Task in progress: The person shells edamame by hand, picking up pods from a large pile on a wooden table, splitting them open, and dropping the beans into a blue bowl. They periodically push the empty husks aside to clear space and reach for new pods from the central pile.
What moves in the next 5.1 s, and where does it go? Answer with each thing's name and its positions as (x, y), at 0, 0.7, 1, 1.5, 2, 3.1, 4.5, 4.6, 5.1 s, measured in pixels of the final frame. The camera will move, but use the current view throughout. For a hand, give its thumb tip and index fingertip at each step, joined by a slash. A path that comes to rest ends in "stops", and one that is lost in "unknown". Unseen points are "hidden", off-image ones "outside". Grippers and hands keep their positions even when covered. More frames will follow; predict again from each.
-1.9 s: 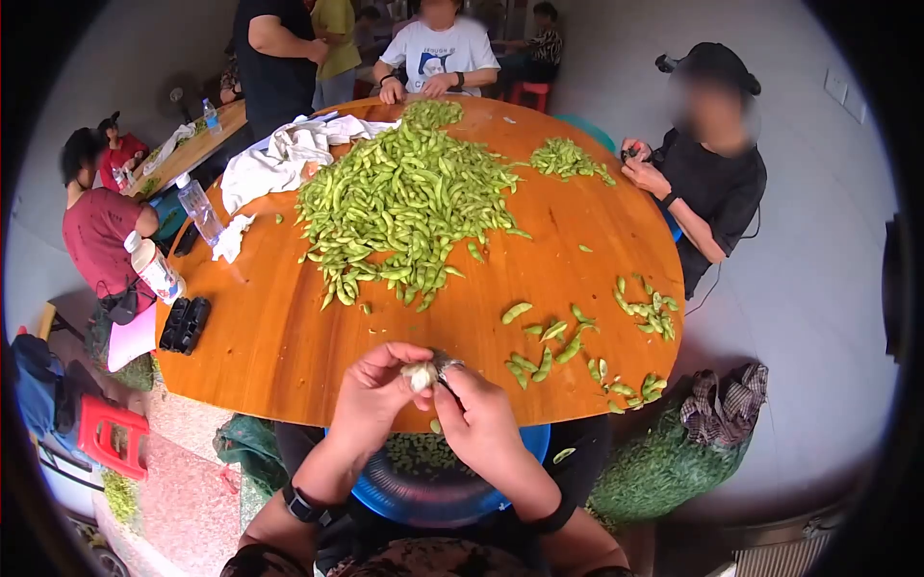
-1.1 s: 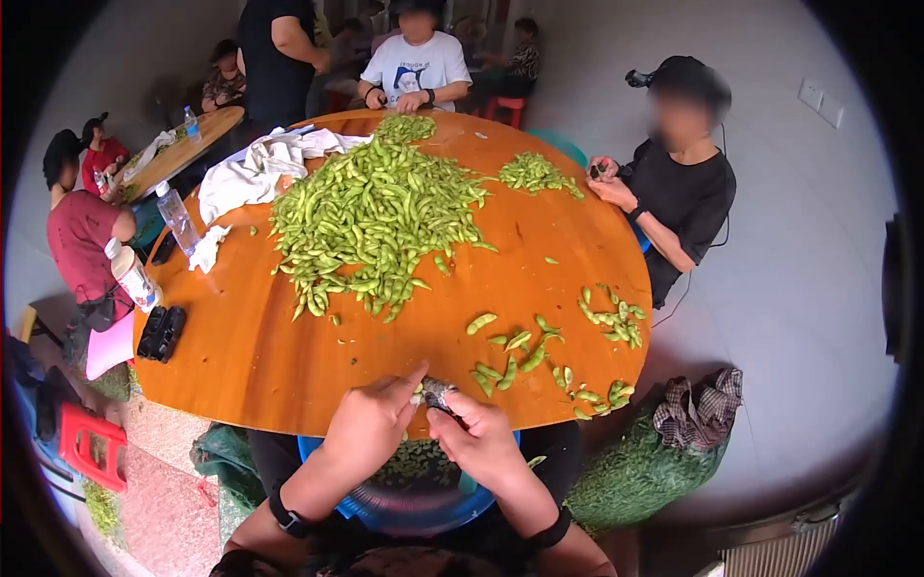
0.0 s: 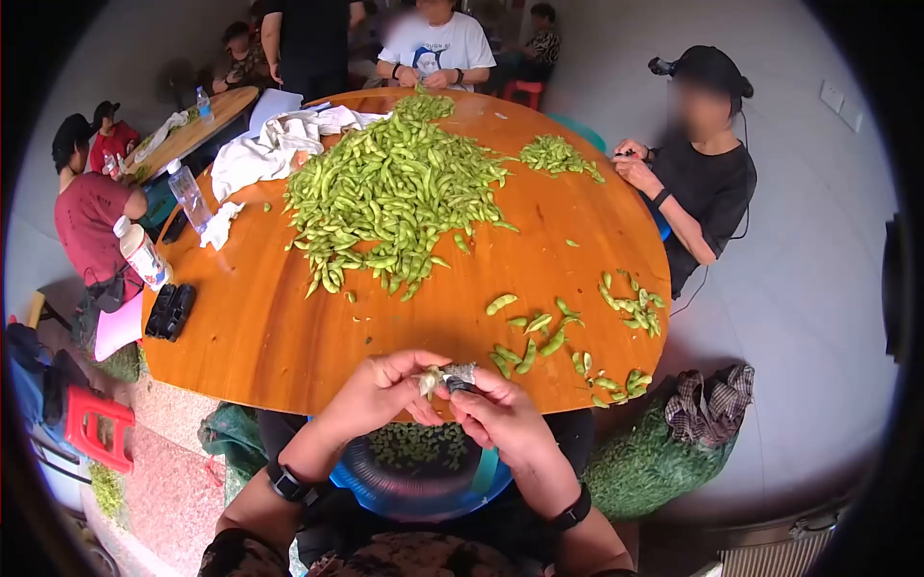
small metal shelling tool with teal handle: (459, 384) (490, 364) (552, 336) (500, 348) (455, 364) (448, 351) (550, 317) (535, 327) (464, 354)
green edamame pod: (433, 378) (458, 364) hidden hidden hidden hidden hidden hidden hidden
green edamame pod: hidden hidden hidden (420, 295) (436, 352) (425, 349) hidden hidden hidden
left hand: (427, 382)/(448, 370) (429, 375)/(434, 365) (403, 315)/(413, 302) (411, 308)/(412, 290) (429, 368)/(443, 337) (419, 350)/(439, 334) (412, 300)/(408, 294) (414, 293)/(407, 287) (431, 362)/(448, 334)
right hand: (456, 393)/(445, 387) (481, 377)/(474, 364) (546, 350)/(546, 342) (495, 365)/(492, 345) (448, 378)/(442, 368) (443, 366)/(433, 357) (548, 338)/(548, 326) (534, 342)/(532, 325) (461, 370)/(453, 372)

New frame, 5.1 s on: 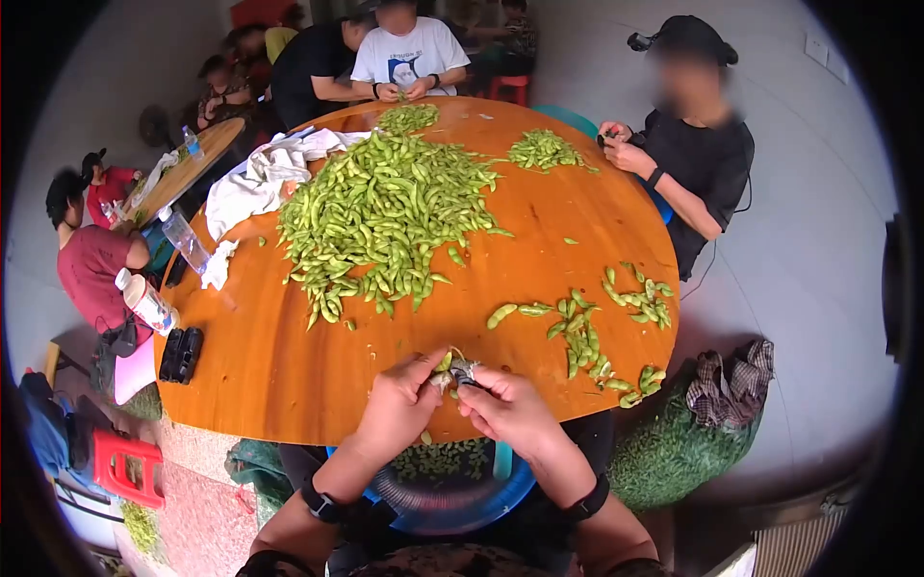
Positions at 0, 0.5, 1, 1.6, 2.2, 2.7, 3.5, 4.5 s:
small metal shelling tool with teal handle: (463, 375) (465, 387) (462, 384) (464, 376) (535, 348) (540, 360) (468, 386) (476, 371)
green edamame pod: (445, 362) (455, 372) (443, 380) (441, 374) (514, 339) hidden hidden hidden
left hand: (433, 385)/(446, 355) (437, 396)/(448, 365) (432, 396)/(449, 367) (439, 379)/(453, 364) (419, 408)/(428, 399) (419, 300)/(406, 299) (432, 396)/(454, 357) (436, 370)/(447, 352)
right hand: (461, 391)/(454, 394) (456, 399)/(450, 392) (457, 395)/(448, 388) (458, 389)/(447, 380) (528, 358)/(523, 352) (535, 369)/(534, 359) (464, 403)/(455, 395) (464, 387)/(454, 372)

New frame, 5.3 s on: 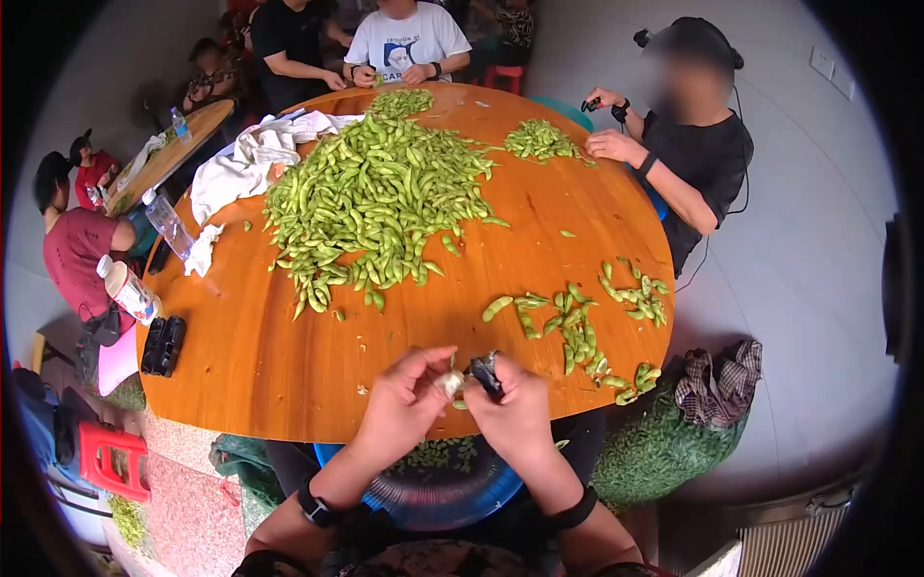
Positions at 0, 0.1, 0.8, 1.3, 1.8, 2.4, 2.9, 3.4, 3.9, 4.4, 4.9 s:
small metal shelling tool with teal handle: (485, 376) (479, 379) (571, 333) (486, 345) (460, 372) (457, 373) (448, 369) (528, 336) (521, 353) (457, 338) (448, 337)
green edamame pod: hidden hidden hidden (449, 326) (442, 361) (439, 364) (426, 360) (506, 323) hidden hidden hidden
left hand: (439, 374)/(450, 358) (446, 383)/(455, 369) (432, 301)/(422, 289) (435, 337)/(435, 327) (436, 383)/(445, 356) (429, 371)/(442, 358) (416, 359)/(432, 354) (427, 377)/(442, 366) (370, 304)/(387, 290) (425, 338)/(447, 316) (427, 344)/(437, 315)
right hand: (472, 378)/(479, 383) (467, 382)/(469, 384) (564, 347)/(564, 327) (485, 358)/(473, 352) (458, 383)/(448, 383) (459, 381)/(447, 370) (441, 382)/(430, 369) (518, 345)/(515, 342) (517, 367)/(514, 349) (454, 352)/(441, 346) (445, 355)/(436, 348)

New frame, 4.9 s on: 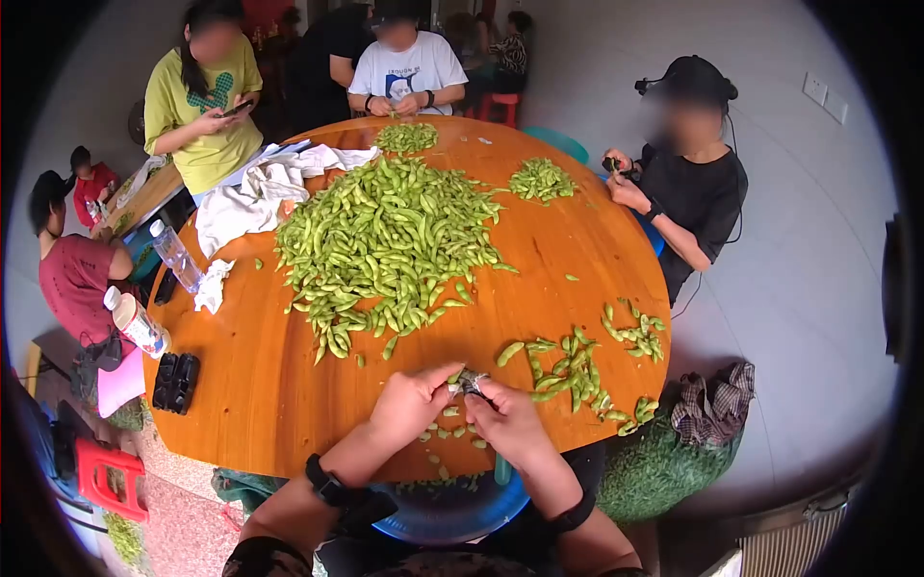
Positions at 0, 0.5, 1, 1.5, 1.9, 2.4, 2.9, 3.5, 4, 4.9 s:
small metal shelling tool with teal handle: (471, 385) (473, 389) (469, 385) (470, 390) (463, 401) (558, 375) (505, 375) (473, 383) (481, 374) (484, 386)
green edamame pod: hidden hidden hidden hidden hidden hidden (456, 349) (457, 378) (458, 369) (468, 376)
left hand: (449, 390)/(458, 364) (448, 394)/(450, 374) (444, 390)/(447, 378) (446, 387)/(450, 388) (439, 405)/(444, 384) (435, 379)/(435, 368) (437, 353)/(443, 345) (448, 392)/(465, 362) (450, 374)/(465, 358) (454, 389)/(461, 378)
right hand: (468, 402)/(459, 395) (468, 406)/(462, 394) (462, 397)/(454, 389) (466, 402)/(460, 397) (462, 414)/(454, 405) (556, 381)/(553, 390) (505, 389)/(498, 384) (469, 393)/(459, 388) (475, 387)/(466, 385) (480, 396)/(470, 388)

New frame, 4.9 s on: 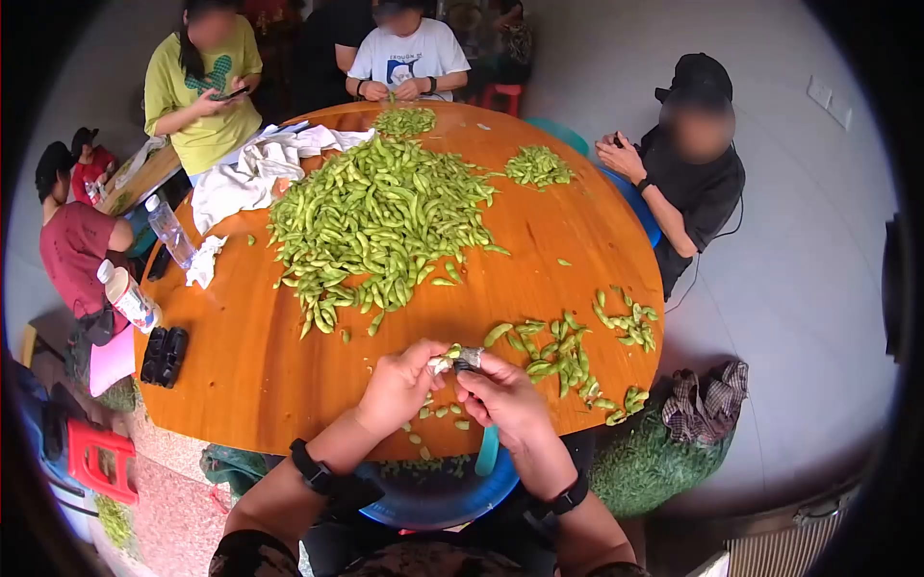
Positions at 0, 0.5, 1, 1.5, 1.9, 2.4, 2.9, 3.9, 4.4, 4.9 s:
small metal shelling tool with teal handle: (468, 364) (465, 362) (466, 365) (473, 368) (491, 370) (552, 361) (489, 363) (471, 371) (552, 366) (479, 370)
green edamame pod: hidden hidden hidden hidden hidden hidden (472, 350) (452, 366) hidden hidden
left hand: (437, 367)/(444, 355) (439, 361)/(443, 345) (440, 371)/(445, 350) (439, 375)/(456, 357) (443, 382)/(459, 365) (438, 296)/(444, 281) (458, 359)/(476, 344) (443, 369)/(459, 356) (393, 360)/(387, 346) (434, 367)/(444, 353)
right hand: (463, 374)/(453, 366) (456, 373)/(449, 369) (461, 376)/(453, 372) (465, 378)/(457, 372) (483, 379)/(476, 370) (549, 370)/(543, 373) (486, 375)/(474, 373) (465, 386)/(455, 379) (549, 374)/(545, 376) (481, 383)/(471, 383)

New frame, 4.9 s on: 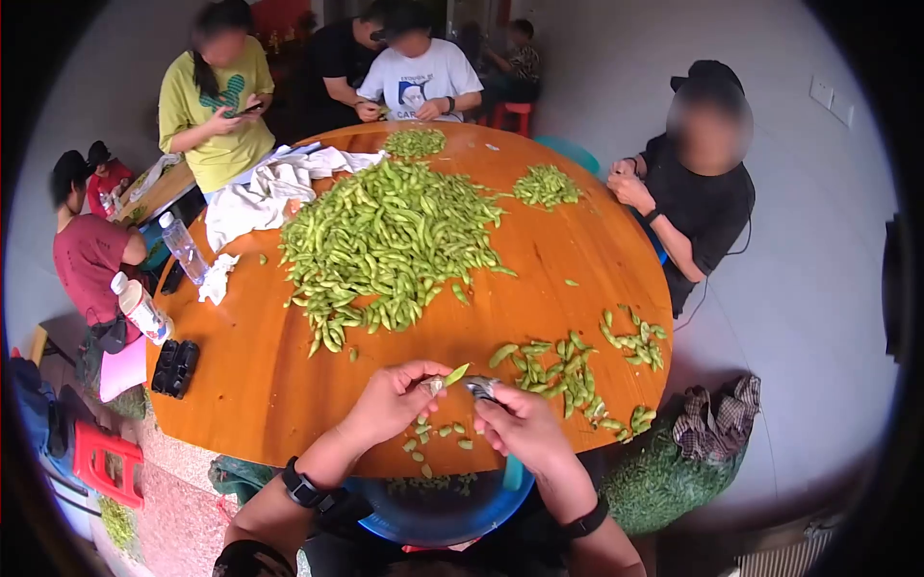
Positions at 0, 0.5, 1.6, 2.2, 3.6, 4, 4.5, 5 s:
small metal shelling tool with teal handle: (481, 391) (471, 394) (560, 384) (521, 386) (476, 390) (469, 389) stops
green edamame pod: hidden hidden hidden (399, 335) (466, 382) (454, 379) (451, 380) (449, 386)
left hand: (437, 387)/(448, 373) (449, 400)/(461, 373) (422, 395)/(425, 389) (394, 347)/(386, 340) (449, 391)/(471, 367) (449, 392)/(459, 369) (446, 390)/(454, 373) (444, 395)/(456, 387)
right hand: (482, 403)/(474, 403) (466, 405)/(459, 402) (556, 394)/(555, 386) (521, 401)/(520, 385) (472, 399)/(463, 400) (465, 404)/(455, 396) stops

